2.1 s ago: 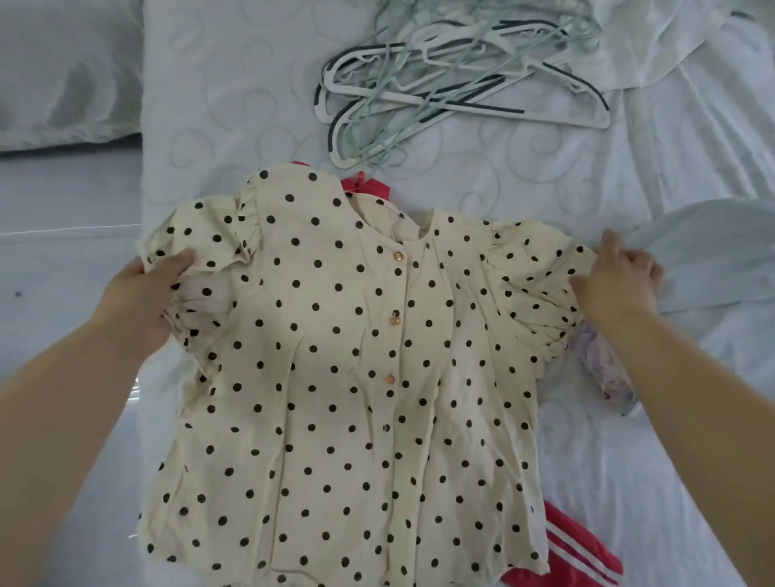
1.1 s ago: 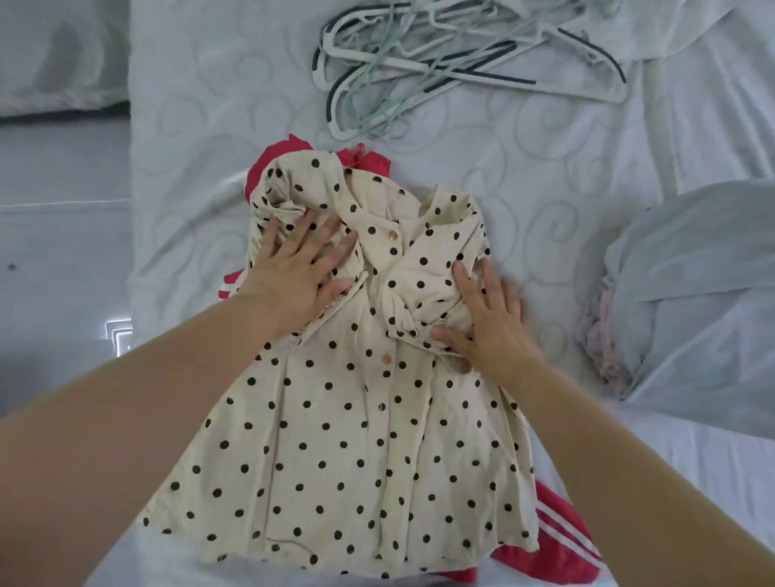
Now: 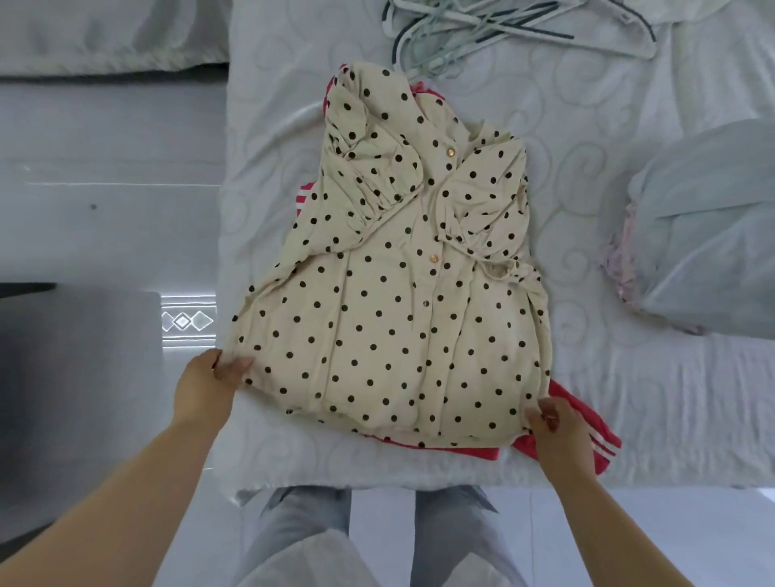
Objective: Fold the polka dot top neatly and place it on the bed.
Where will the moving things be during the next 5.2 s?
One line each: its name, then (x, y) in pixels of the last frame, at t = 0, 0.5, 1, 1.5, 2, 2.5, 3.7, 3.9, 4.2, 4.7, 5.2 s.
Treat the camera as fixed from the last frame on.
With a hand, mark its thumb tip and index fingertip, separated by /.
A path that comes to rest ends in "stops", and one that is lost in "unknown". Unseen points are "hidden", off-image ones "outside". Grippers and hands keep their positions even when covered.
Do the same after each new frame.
cream polka dot top: (412, 278) (411, 279) (423, 190) (423, 199) (430, 196) (465, 248) (394, 291) (400, 288) (394, 300) (402, 299) (413, 331)
left hand: (248, 356)/(238, 371) (254, 279)/(259, 258) (319, 57)/(314, 39) (335, 168)/(283, 167) (318, 193)/(310, 207) (299, 254)/(288, 236) (354, 343)/(326, 284) (339, 333)/(340, 280) (341, 343)/(321, 282) (383, 308)/(346, 283) (434, 335)/(418, 325)
right hand: (526, 410)/(532, 407) (550, 342)/(566, 311) (583, 172)/(610, 147) (493, 200)/(510, 158) (538, 260)/(536, 286) (625, 304)/(631, 262) (421, 329)/(456, 284) (433, 304)/(476, 262) (393, 304)/(420, 247) (440, 322)/(460, 311) (459, 328)/(447, 329)

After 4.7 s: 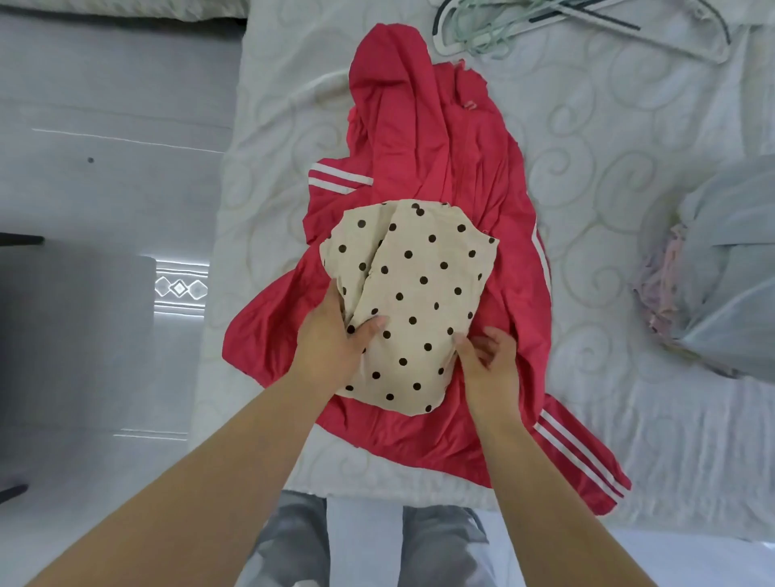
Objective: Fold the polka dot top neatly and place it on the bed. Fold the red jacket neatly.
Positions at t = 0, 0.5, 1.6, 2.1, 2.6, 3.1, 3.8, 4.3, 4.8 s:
cream polka dot top: (412, 300) (429, 344) outside outside outside outside stops
red jacket with white stripes: (424, 188) (424, 188) (424, 188) (424, 188) (424, 188) (424, 188) (424, 188) (424, 188) (410, 268)
left hand: (394, 313)/(354, 278) (459, 362)/(433, 339) outside outside outside (735, 316)/(747, 228) (359, 279)/(341, 192) (367, 151)/(351, 62) (380, 65)/(390, 62)
right hand: (454, 334)/(476, 323) (480, 349)/(463, 345) outside outside outside (767, 358)/outside (454, 325)/(478, 252) (450, 138)/(476, 77) (459, 167)/(448, 137)

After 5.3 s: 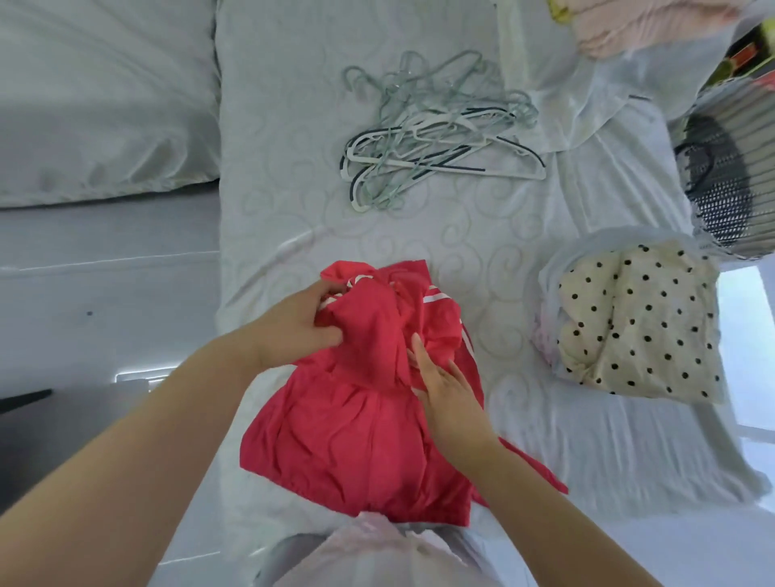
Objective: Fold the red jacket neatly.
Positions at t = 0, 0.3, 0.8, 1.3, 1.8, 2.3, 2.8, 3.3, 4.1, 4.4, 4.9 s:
red jacket with white stripes: (369, 399) (376, 402) (418, 444) (384, 444) (392, 435) (382, 436) (389, 295) (370, 355) (382, 353) (381, 356) (401, 314)
left hand: (349, 332)/(359, 305) (368, 341)/(367, 360) (450, 502)/(494, 446) (375, 274)/(415, 300) (412, 328)/(463, 169) (303, 243)/(457, 112) (333, 103)/outside (339, 278)/(341, 233) (298, 241)/(296, 230) (315, 296)/(315, 289) (273, 231)/(276, 229)
right hand: (413, 388)/(412, 330) (426, 454)/(406, 397) (422, 404)/(462, 306) (456, 382)/(487, 438) (598, 175)/(620, 105) (536, 336)/(518, 299) outside (377, 385)/(384, 353) (475, 282)/(495, 282) (463, 273)/(468, 282) (500, 212)/(516, 202)

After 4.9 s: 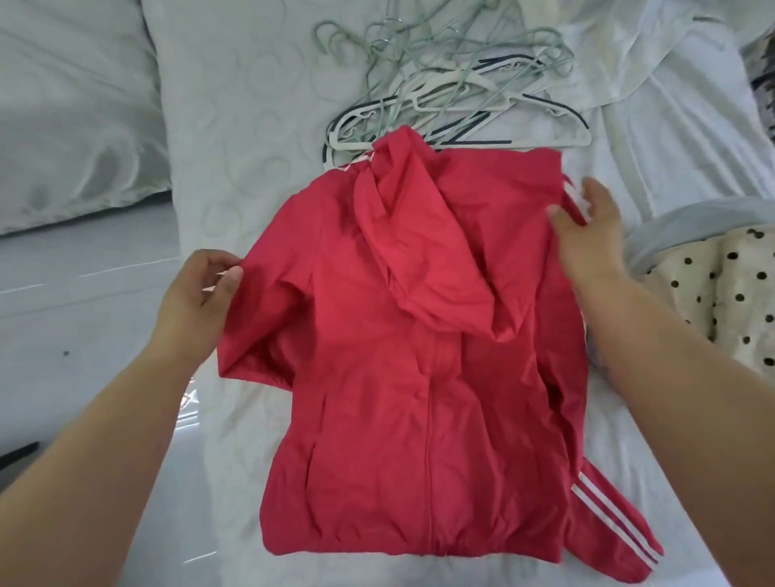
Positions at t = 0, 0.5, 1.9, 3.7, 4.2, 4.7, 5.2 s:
red jacket with white stripes: (424, 357) (425, 361) (418, 394) (428, 364) (415, 352) (330, 352) (323, 340)
left hand: (238, 267)/(241, 265) (213, 321)/(203, 318) (14, 561)/outside (299, 261)/(272, 228) (204, 212)/(195, 213) (152, 263)/(105, 224) (325, 337)/(309, 294)
right hand: (547, 204)/(565, 186) (357, 444)/(369, 384) (194, 502)/(198, 459) (556, 285)/(542, 308) (511, 284)/(518, 297) (424, 282)/(432, 264) (582, 489)/(612, 470)

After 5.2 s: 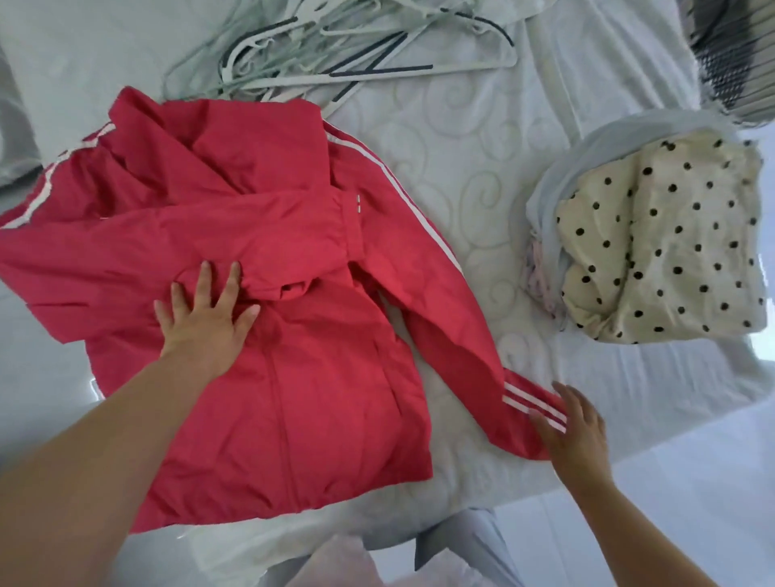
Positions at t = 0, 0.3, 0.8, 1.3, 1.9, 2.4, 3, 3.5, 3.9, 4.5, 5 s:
red jacket with white stripes: (260, 309) (275, 311) (351, 420) (356, 521) (211, 461) (207, 343) (257, 331) (240, 376) (255, 548) outside (308, 384)
left hand: (257, 305)/(232, 261) (328, 323)/(306, 268) (392, 366)/(377, 290) (647, 445)/(534, 268) (138, 253)/(72, 186) outside (157, 426)/(142, 420) (101, 539)/(29, 493) outside outside (77, 367)/(32, 322)
right hand: (524, 411)/(551, 390) (552, 429)/(563, 399) outside outside (411, 284)/(337, 173) (326, 300)/(337, 242) (384, 404)/(417, 361) (419, 436)/(429, 441) (588, 531)/(590, 546) (686, 519)/(676, 470) (442, 267)/(464, 218)

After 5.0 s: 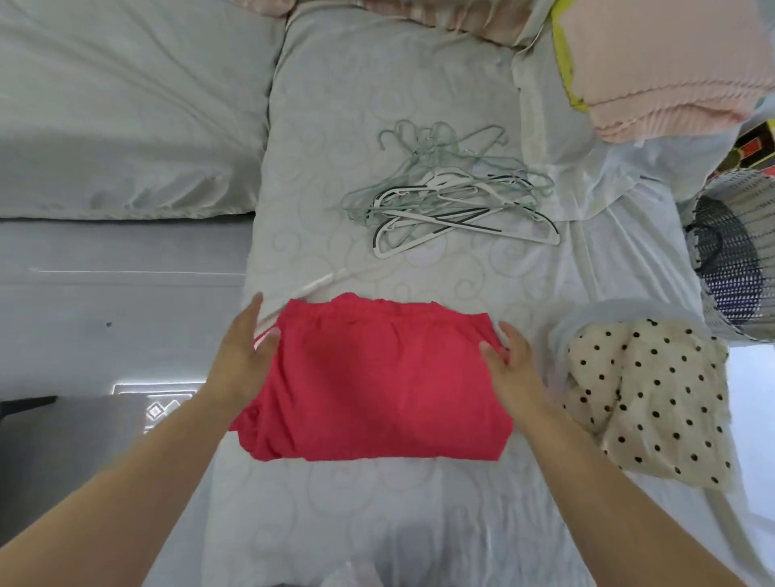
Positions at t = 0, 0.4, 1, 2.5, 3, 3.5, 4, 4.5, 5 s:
red jacket with white stripes: (378, 381) (372, 379) (372, 383) (305, 372) (307, 367) (307, 363) (310, 370) (326, 426) (611, 473)
left hand: (278, 320)/(261, 293) (316, 412)/(297, 399) (263, 396)/(235, 388) (294, 355)/(289, 320) (315, 364)/(303, 323) (313, 384)/(307, 339) (268, 375)/(235, 363) (288, 409)/(288, 434) (562, 466)/(518, 421)
right hand: (479, 340)/(499, 319) (445, 399)/(460, 365) (459, 395)/(476, 418) (294, 420)/(319, 333) (313, 343)/(336, 299) (305, 396)/(306, 343) (354, 375)/(387, 363) (352, 411)/(349, 404) (726, 504)/(676, 442)

